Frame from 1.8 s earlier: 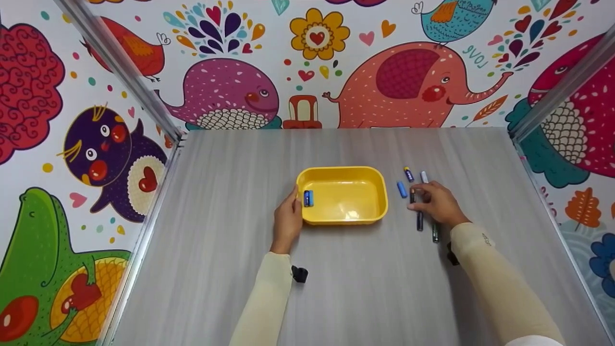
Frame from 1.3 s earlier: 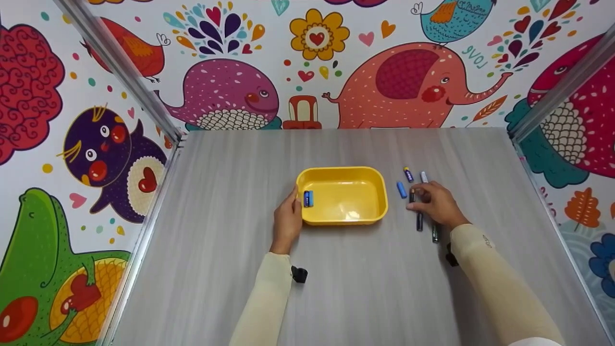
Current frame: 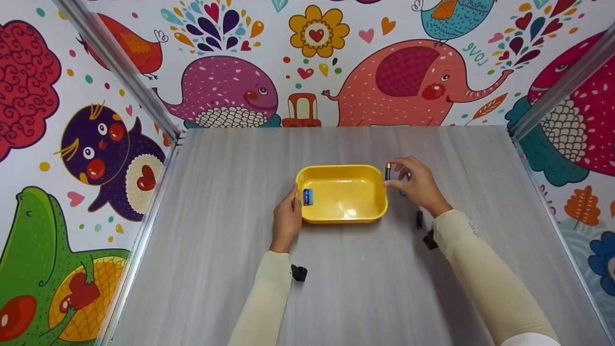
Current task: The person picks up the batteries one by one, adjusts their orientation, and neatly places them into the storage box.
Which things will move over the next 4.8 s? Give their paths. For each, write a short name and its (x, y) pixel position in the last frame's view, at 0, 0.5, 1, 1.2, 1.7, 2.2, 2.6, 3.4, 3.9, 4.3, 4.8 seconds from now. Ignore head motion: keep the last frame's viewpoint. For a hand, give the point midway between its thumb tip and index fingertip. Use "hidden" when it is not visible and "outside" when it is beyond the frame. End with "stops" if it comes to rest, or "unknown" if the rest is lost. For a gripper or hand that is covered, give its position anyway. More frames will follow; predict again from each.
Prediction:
black battery with gold tip: (388, 172) (362, 168) (339, 175) (332, 178) (324, 182) (315, 186) (314, 188) (315, 195) stops
right hand: (385, 178) (359, 175) (336, 180) (329, 183) (321, 187) (312, 191) (311, 194) (312, 202) (311, 202) (311, 202) (311, 195)

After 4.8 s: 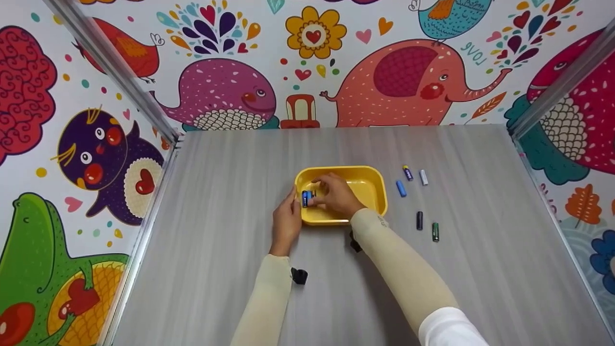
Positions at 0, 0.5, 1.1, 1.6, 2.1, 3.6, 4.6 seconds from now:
right hand: (310, 197) (315, 181) (347, 165) (379, 156) (410, 156) (419, 183) (418, 178)

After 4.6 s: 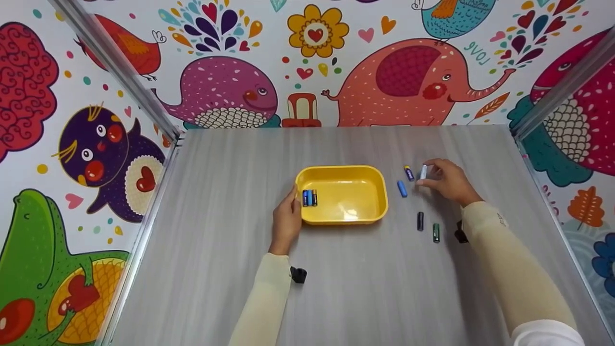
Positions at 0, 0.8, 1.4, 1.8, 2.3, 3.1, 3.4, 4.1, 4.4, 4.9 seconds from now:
white battery: (424, 172) (391, 169) (370, 171) (354, 172) (338, 177) (319, 187) (319, 190) (320, 196) stops
right hand: (419, 178) (387, 175) (366, 177) (351, 178) (334, 183) (316, 194) (316, 196) (317, 203) stops

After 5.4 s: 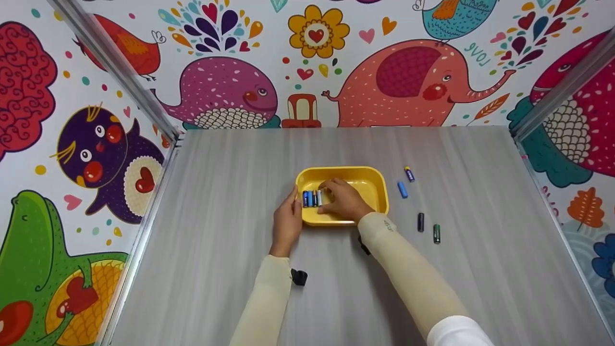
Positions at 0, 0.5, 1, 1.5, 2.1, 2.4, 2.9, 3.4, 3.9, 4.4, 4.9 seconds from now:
right hand: (318, 205) (321, 191) (340, 174) (369, 162) (392, 156) (403, 158) (407, 170) (403, 176) (404, 179) (405, 181) (404, 173)

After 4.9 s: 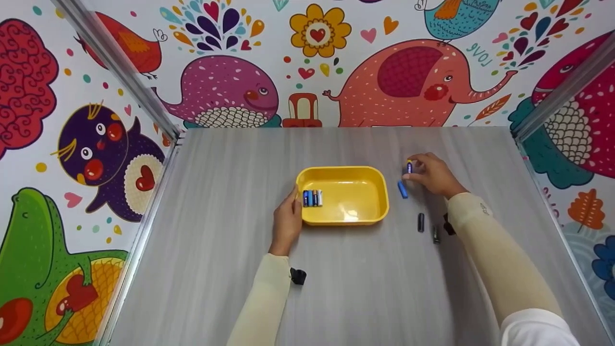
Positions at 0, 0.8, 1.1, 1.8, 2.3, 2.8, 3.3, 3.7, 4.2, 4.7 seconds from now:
dark blue battery with yellow tip: (409, 167) (375, 165) (359, 173) (334, 186) (325, 189) (323, 192) (325, 196) stops
right hand: (405, 173) (370, 171) (356, 179) (330, 192) (322, 194) (320, 197) (321, 202) (321, 205) (321, 205) (321, 197)

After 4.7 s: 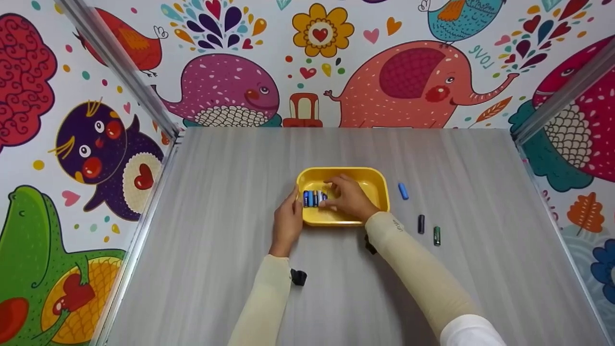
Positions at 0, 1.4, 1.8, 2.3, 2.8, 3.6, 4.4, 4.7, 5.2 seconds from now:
light blue battery: (404, 191) (404, 191) (404, 191) (403, 189) (403, 190) (405, 190) (392, 171) (376, 169) (357, 175)
right hand: (321, 197) (396, 165) (399, 182) (399, 193) (398, 197) (400, 196) (388, 177) (373, 175) (353, 180)

